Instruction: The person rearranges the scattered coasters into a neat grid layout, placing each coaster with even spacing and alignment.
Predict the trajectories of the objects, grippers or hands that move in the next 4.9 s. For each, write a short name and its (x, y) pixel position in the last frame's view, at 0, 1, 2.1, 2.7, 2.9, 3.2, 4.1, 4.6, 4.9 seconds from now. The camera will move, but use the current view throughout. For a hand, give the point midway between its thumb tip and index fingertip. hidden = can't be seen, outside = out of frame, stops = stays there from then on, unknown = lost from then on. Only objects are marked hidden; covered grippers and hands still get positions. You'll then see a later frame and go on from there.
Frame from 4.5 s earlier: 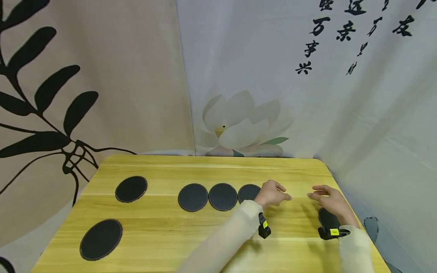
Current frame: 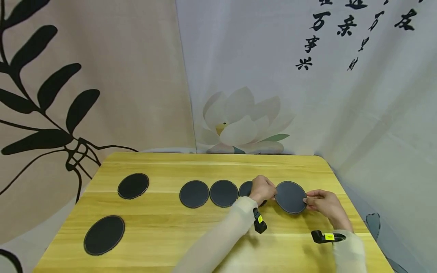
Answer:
round black coaster: (291, 197) (265, 190) (235, 193) (219, 199) (214, 202) (207, 206) (189, 221) stops
left hand: (272, 192) (248, 184) (217, 190) (201, 196) (196, 199) (188, 203) (169, 216) stops
right hand: (301, 197) (276, 189) (245, 191) (229, 196) (224, 199) (217, 203) (201, 219) (200, 222) (200, 222)

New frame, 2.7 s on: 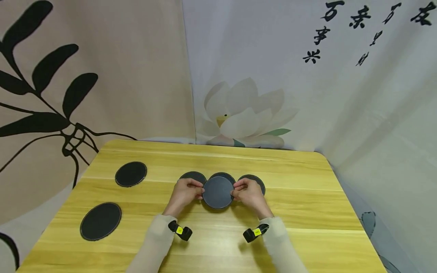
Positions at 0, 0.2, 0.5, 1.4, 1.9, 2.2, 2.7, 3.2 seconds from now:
round black coaster: (218, 193) (213, 195) (205, 199) (186, 213) stops
left hand: (200, 188) (194, 191) (186, 195) (167, 207) (166, 210) (166, 210) (166, 210) (164, 205)
right hand: (228, 190) (223, 192) (215, 196) (198, 211) (197, 214) (197, 214) (197, 214) (192, 208)

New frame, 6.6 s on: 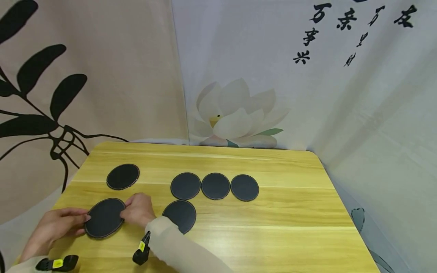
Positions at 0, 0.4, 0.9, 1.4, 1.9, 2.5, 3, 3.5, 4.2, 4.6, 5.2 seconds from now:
round black coaster: (105, 218) (117, 212) (135, 200) (156, 192) (178, 186) (198, 189) (208, 201) (212, 211) (214, 215) stops
left hand: (86, 217) (97, 208) (116, 196) (137, 187) (159, 180) (180, 183) (191, 195) (196, 205) (197, 208) stops
right hand: (119, 213) (131, 206) (148, 194) (168, 187) (188, 182) (208, 186) (217, 197) (221, 208) (224, 211) stops

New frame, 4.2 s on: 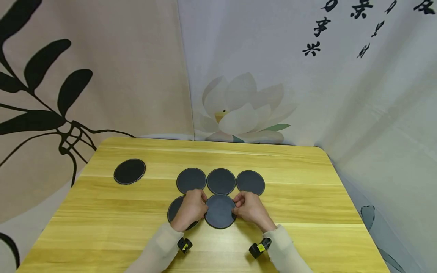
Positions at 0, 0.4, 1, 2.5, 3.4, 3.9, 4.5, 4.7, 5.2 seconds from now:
left hand: (202, 204) (202, 205) (203, 207) (164, 175) (117, 164) (110, 164) (111, 166) (114, 166) (117, 168)
right hand: (230, 208) (230, 208) (229, 208) (201, 186) (163, 172) (150, 168) (142, 169) stops

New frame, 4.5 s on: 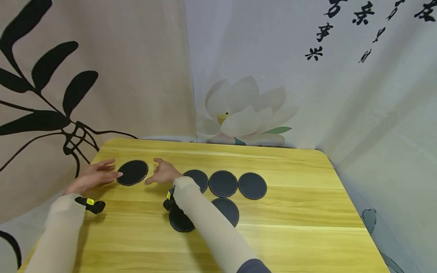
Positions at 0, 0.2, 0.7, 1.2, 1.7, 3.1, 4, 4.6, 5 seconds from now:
round black coaster: (132, 173) (132, 172) (135, 173) (135, 174) (134, 174) (157, 169) (181, 171) (203, 176) (219, 181)
left hand: (114, 166) (117, 166) (120, 169) (119, 170) (117, 171) (139, 167) (163, 168) (186, 171) (202, 176)
right hand: (145, 170) (142, 171) (143, 173) (143, 171) (143, 169) (165, 165) (189, 167) (211, 173) (227, 179)

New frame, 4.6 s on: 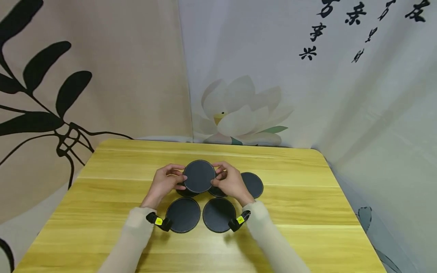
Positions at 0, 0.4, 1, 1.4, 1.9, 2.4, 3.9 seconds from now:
round black coaster: (199, 176) (215, 181) (237, 193) (246, 203) (253, 212) (253, 214) (252, 216)
left hand: (182, 172) (198, 176) (221, 188) (230, 198) (237, 206) (237, 207) unknown
right hand: (207, 173) (223, 179) (245, 191) (254, 201) (260, 208) (260, 210) unknown

